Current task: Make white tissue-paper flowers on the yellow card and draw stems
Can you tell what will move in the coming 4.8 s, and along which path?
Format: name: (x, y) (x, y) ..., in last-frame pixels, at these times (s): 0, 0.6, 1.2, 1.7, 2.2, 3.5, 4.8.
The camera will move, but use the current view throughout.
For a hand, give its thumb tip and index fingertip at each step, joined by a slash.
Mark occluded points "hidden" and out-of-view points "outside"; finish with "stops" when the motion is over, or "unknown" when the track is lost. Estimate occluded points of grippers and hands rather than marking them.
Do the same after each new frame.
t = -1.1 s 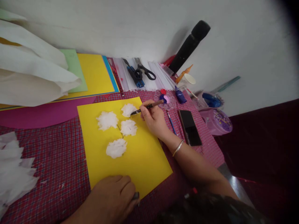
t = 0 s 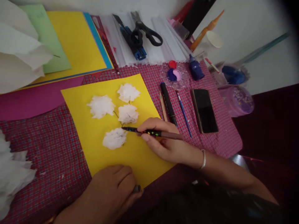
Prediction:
black and brown marker pen: (153, 133) (157, 133) (151, 134) (151, 130) (152, 119) (154, 141) (152, 127)
small grey pen cap: (137, 189) (138, 190) (138, 191) (138, 190) (139, 183) outside (146, 206)
left hand: (135, 178)/(129, 194) (135, 179)/(131, 195) (134, 181)/(129, 194) (137, 182)/(130, 194) (141, 182)/(134, 185) outside (152, 213)/(138, 204)
right hand: (142, 137)/(138, 135) (143, 136)/(141, 137) (139, 137)/(136, 137) (140, 134)/(139, 134) (145, 112)/(148, 117) (151, 141)/(154, 133) (141, 129)/(145, 125)

